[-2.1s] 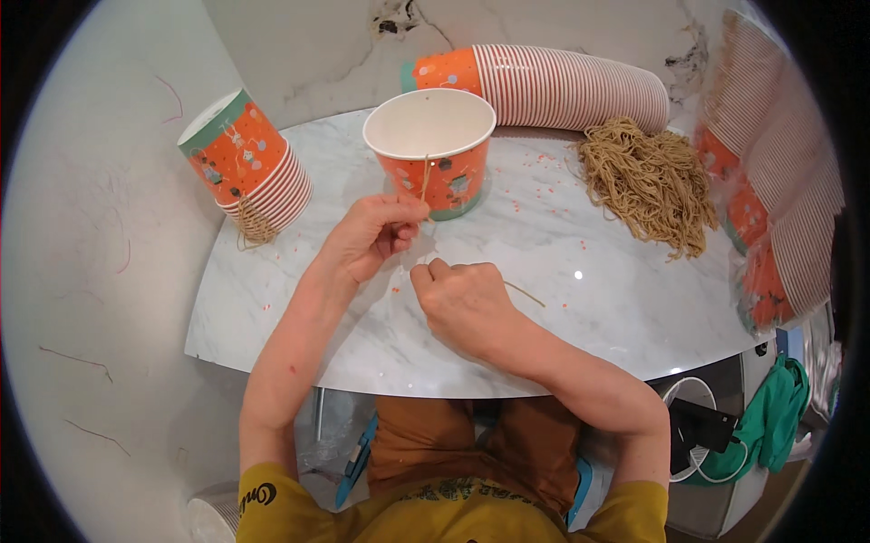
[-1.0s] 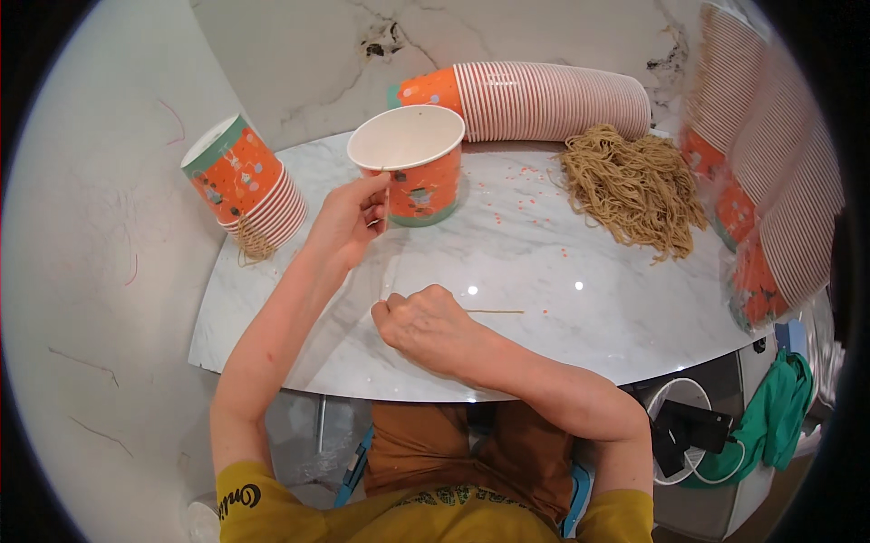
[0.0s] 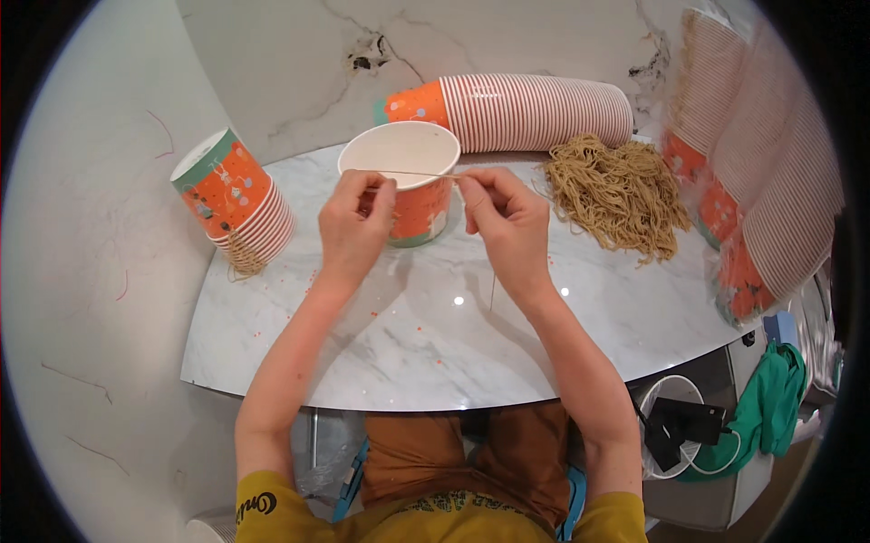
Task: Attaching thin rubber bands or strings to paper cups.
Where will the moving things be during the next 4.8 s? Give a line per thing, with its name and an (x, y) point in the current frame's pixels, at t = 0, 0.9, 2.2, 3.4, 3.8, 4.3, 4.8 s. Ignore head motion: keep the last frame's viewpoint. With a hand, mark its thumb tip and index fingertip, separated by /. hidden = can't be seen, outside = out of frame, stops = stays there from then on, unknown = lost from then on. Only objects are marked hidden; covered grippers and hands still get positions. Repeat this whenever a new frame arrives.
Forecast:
orange paper cup: (401, 183) (411, 197) (403, 189) (403, 189) (403, 189) (401, 193) (387, 200)
piece of tan string: (442, 175) (466, 170) (485, 166) (460, 179) (463, 176) (462, 174) (442, 171)
left hand: (388, 186)/(382, 186) (383, 204)/(369, 211) (432, 252)/(440, 265) (406, 241)/(411, 233) (394, 235)/(398, 231) (377, 219)/(379, 196) (384, 222)/(389, 205)
right hand: (463, 186)/(456, 186) (470, 176)/(465, 179) (500, 175)/(489, 180) (430, 243)/(428, 232) (421, 241)/(431, 241) (425, 228)/(431, 240) (422, 225)/(427, 237)

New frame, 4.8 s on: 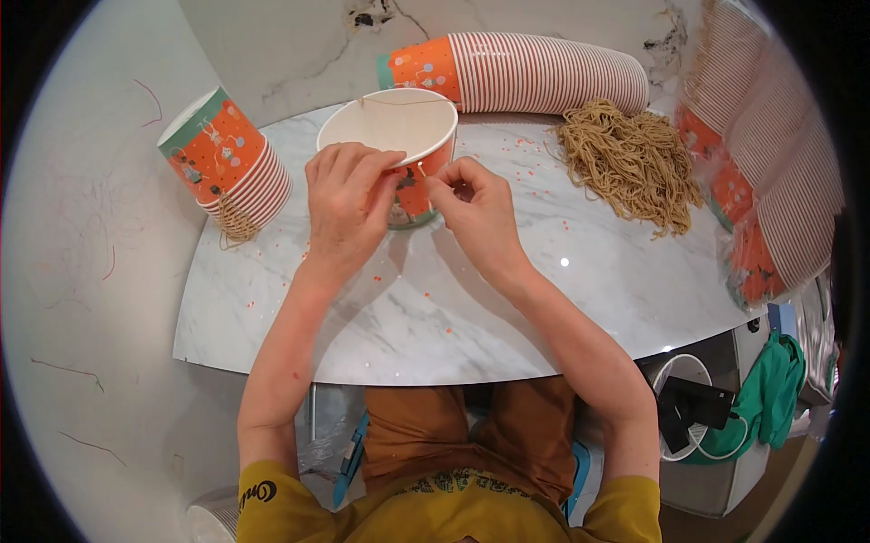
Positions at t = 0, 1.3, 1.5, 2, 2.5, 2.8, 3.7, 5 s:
piece of tan string: (455, 125) (458, 127) (459, 127) (460, 128) (463, 130) (460, 127) (451, 163) (442, 125)
left hand: (390, 178)/(397, 160) (392, 182)/(401, 165) (391, 183)/(400, 167) (393, 183)/(400, 168) (392, 177)/(399, 162) (410, 153)/(414, 154) (374, 172)/(369, 176) (399, 180)/(404, 182)
right hand: (432, 182)/(437, 195) (430, 181)/(434, 192) (435, 178)/(439, 190) (441, 176)/(444, 188) (432, 174)/(434, 186) (429, 174)/(432, 188) (459, 177)/(462, 174) (421, 188)/(427, 182)

